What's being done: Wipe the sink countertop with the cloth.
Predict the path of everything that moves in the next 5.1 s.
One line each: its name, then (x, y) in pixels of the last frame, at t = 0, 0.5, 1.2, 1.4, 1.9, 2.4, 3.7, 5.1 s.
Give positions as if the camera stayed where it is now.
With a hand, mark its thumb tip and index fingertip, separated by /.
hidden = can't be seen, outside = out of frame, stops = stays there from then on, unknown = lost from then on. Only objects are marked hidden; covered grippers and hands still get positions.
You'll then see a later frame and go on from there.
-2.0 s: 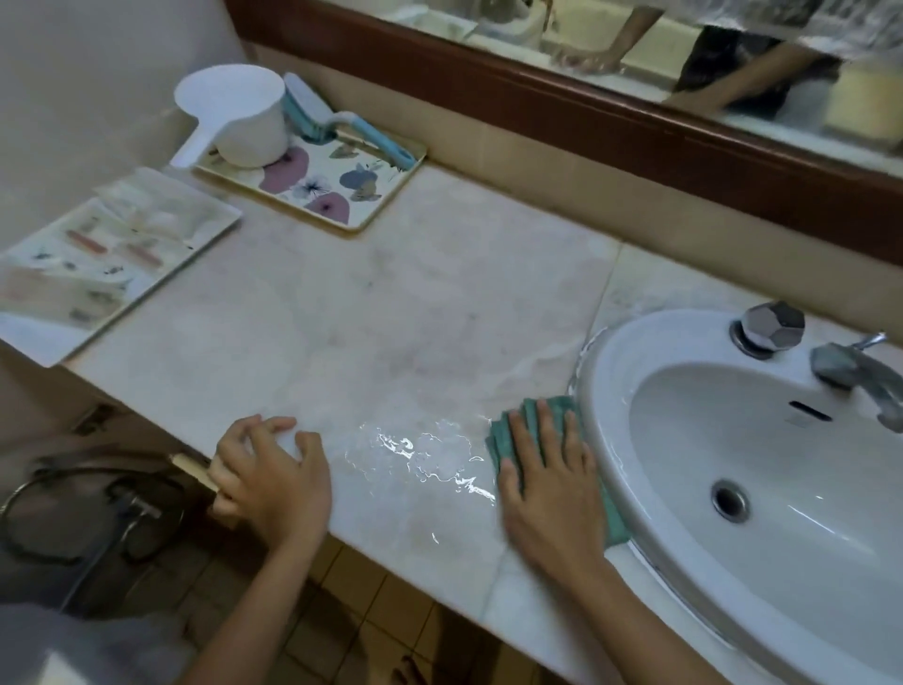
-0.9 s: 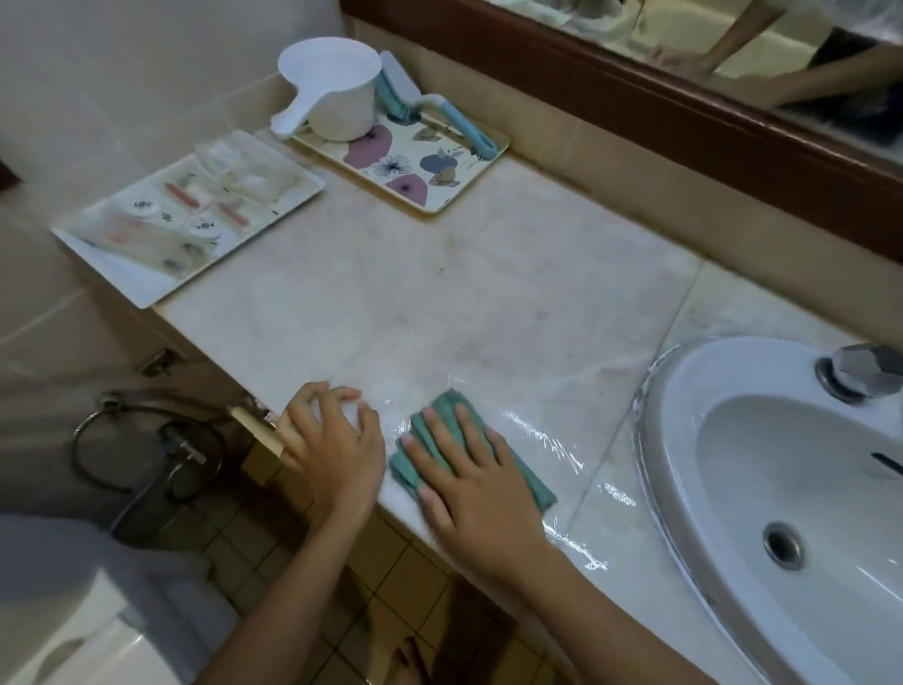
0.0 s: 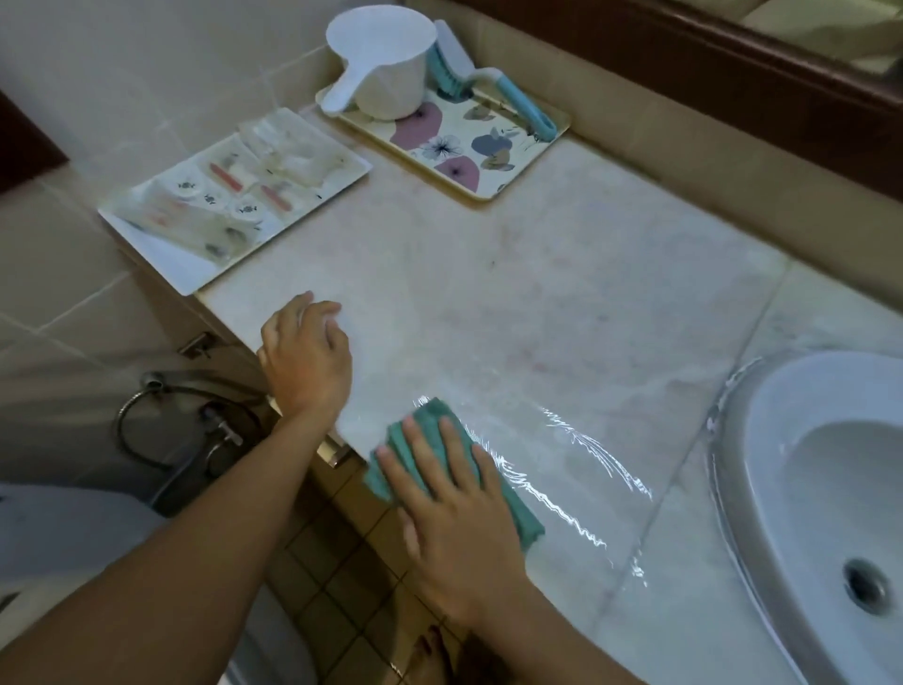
green cleaning cloth: (444, 476) (668, 590) outside outside outside outside outside outside
left hand: (327, 328)/(337, 312) (332, 329)/(340, 313) outside outside outside outside outside outside
right hand: (400, 512)/(386, 447) (611, 593)/(620, 519) outside outside unknown

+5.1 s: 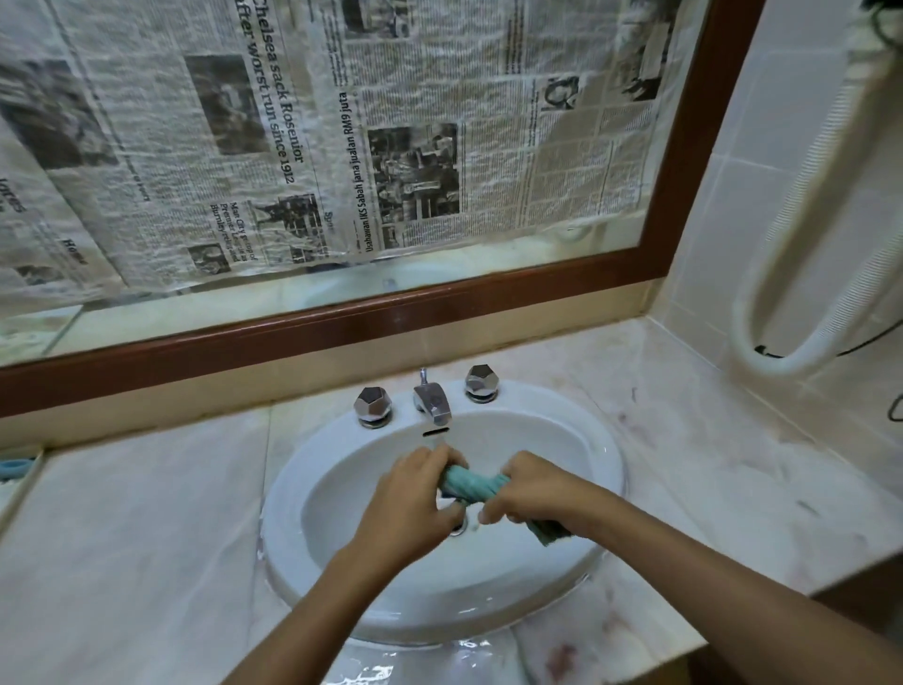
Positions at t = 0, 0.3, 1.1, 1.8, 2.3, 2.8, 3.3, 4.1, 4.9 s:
green cleaning cloth: (484, 490) (542, 543) (724, 592) (724, 525) (732, 415) (668, 472) (704, 427) (686, 515) (719, 574)
left hand: (459, 505)/(463, 473) (538, 522)/(546, 533) (620, 525)/(649, 540) (634, 482)/(588, 444) (629, 478)/(592, 437) (630, 471)/(599, 437) stops
right hand: (482, 519)/(503, 502) (533, 551)/(553, 573) (730, 553)/(685, 559) (698, 521)/(687, 487) (708, 409)/(720, 391) (641, 473)/(645, 445) (679, 416)/(687, 398) (659, 509)/(668, 480) (695, 580)/(686, 531)

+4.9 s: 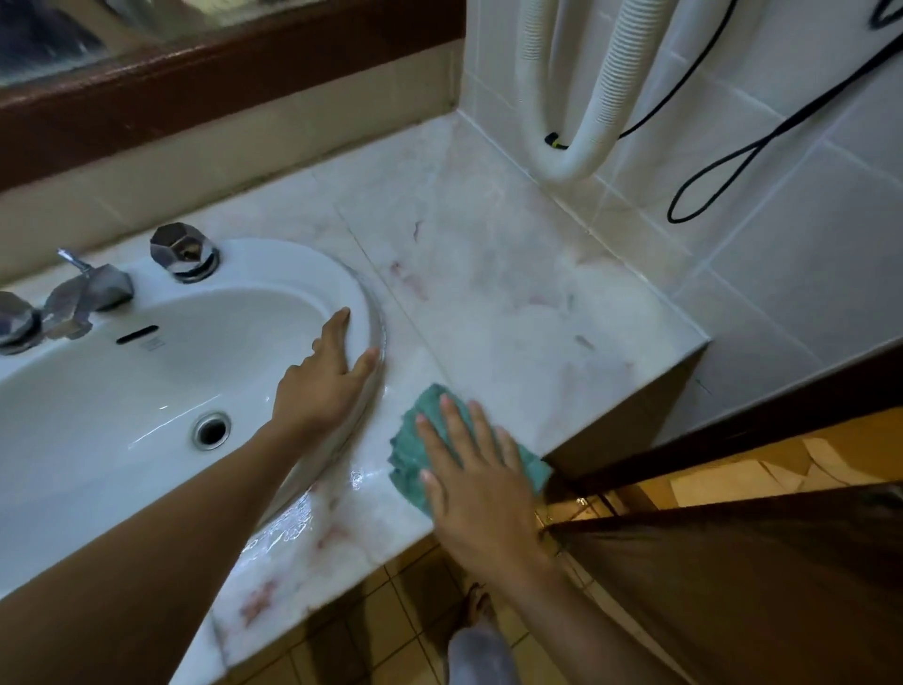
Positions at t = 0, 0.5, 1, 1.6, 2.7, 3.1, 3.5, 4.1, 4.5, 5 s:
green cleaning cloth: (454, 455) (497, 358) (463, 432) (271, 605) outside outside outside outside outside outside
left hand: (373, 346)/(344, 308) (370, 346)/(341, 312) (157, 581)/(179, 533) outside outside outside outside outside outside outside
right hand: (424, 470)/(424, 412) (467, 349)/(485, 310) (425, 427)/(452, 377) (257, 647)/(261, 562) outside (36, 634)/(58, 573) (81, 602)/(125, 565) outside/(2, 605) (13, 625)/(40, 582) outside/(7, 613)

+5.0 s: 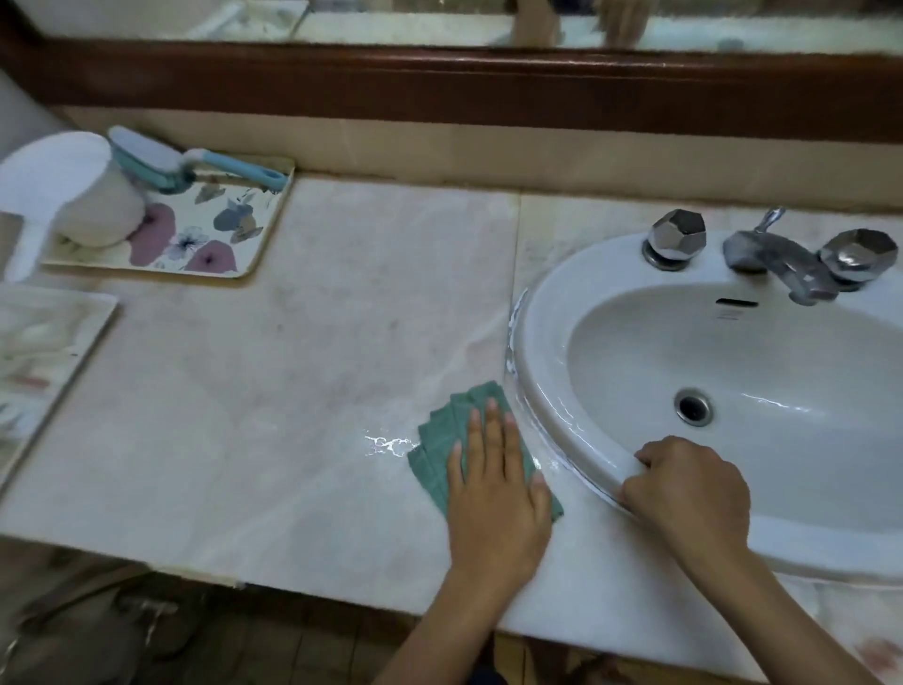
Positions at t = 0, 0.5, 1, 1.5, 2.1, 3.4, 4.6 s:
green cleaning cloth: (477, 455) (428, 269) (376, 483) (370, 471) (467, 492) (526, 519) (279, 411)
left hand: (531, 473)/(503, 415) (470, 271)/(446, 239) (439, 506)/(415, 437) (389, 477)/(392, 445) (460, 473)/(443, 426) (569, 507)/(556, 449) (315, 401)/(307, 359)
right hand: (658, 499)/(660, 492) (660, 497)/(663, 487) (656, 488)/(659, 490) (660, 485)/(659, 494) (656, 488)/(662, 499) (648, 494)/(650, 494) (522, 379)/(550, 325)

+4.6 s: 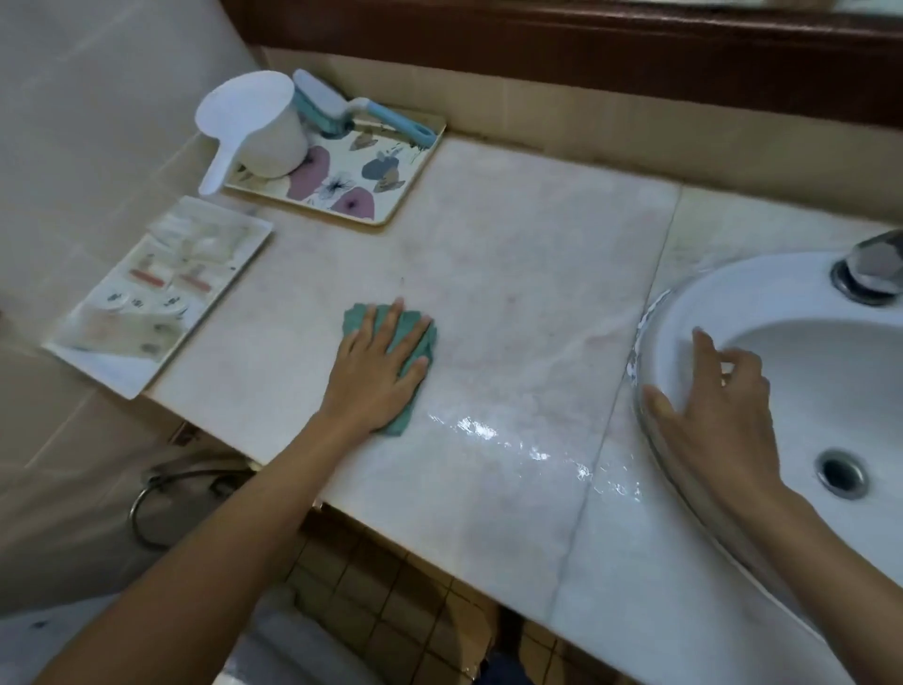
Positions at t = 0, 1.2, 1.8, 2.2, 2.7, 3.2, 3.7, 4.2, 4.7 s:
green cleaning cloth: (388, 359) (486, 268) (597, 487) outside outside outside outside outside outside
left hand: (423, 357)/(422, 316) (519, 269)/(522, 240) (656, 495)/(637, 430) outside outside outside outside outside outside
right hand: (647, 388)/(694, 336) (653, 367)/(683, 331) (775, 523)/(743, 498) outside outside outside unknown

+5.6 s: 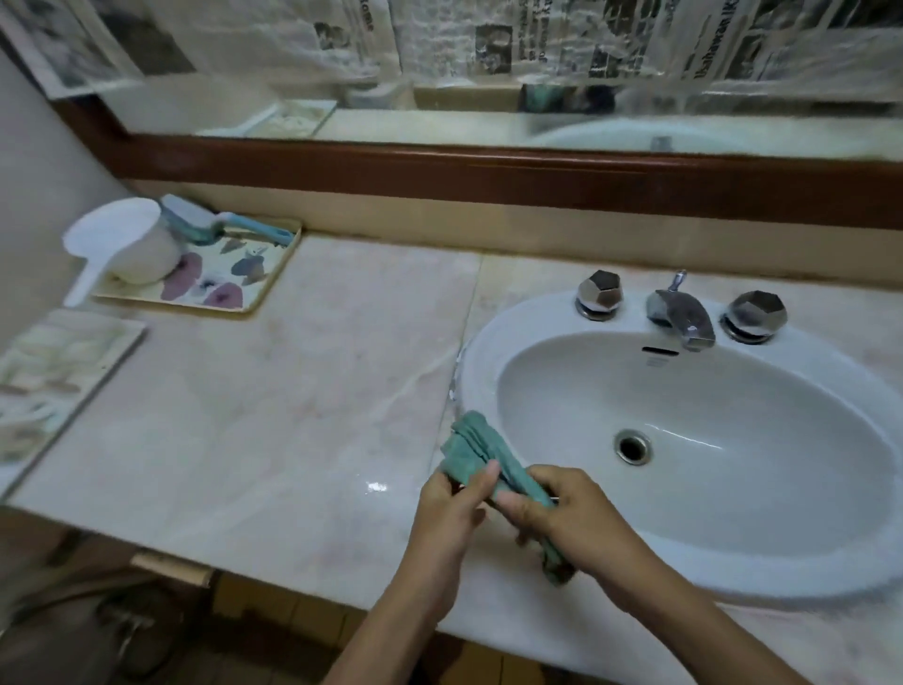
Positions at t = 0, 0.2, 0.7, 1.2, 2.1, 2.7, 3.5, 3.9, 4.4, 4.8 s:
green cleaning cloth: (497, 473) (410, 478) (369, 410) (420, 306) (299, 375) (327, 379) (351, 373) (404, 393) (384, 390) (257, 480)
left hand: (499, 462)/(501, 457) (390, 476)/(393, 447) (258, 415)/(263, 392) (252, 388)/(249, 364) (225, 373)/(245, 363) (232, 383)/(244, 366) (243, 387)/(243, 369) (244, 387)/(243, 368) (197, 449)/(210, 432) (144, 519)/(150, 490)
right hand: (492, 495)/(504, 507) (425, 467)/(401, 483) (326, 424)/(368, 388) (393, 300)/(405, 280) (263, 394)/(265, 359) (289, 397)/(294, 360) (319, 391)/(319, 355) (375, 404)/(381, 364) (358, 402)/(356, 366) (217, 521)/(212, 474)

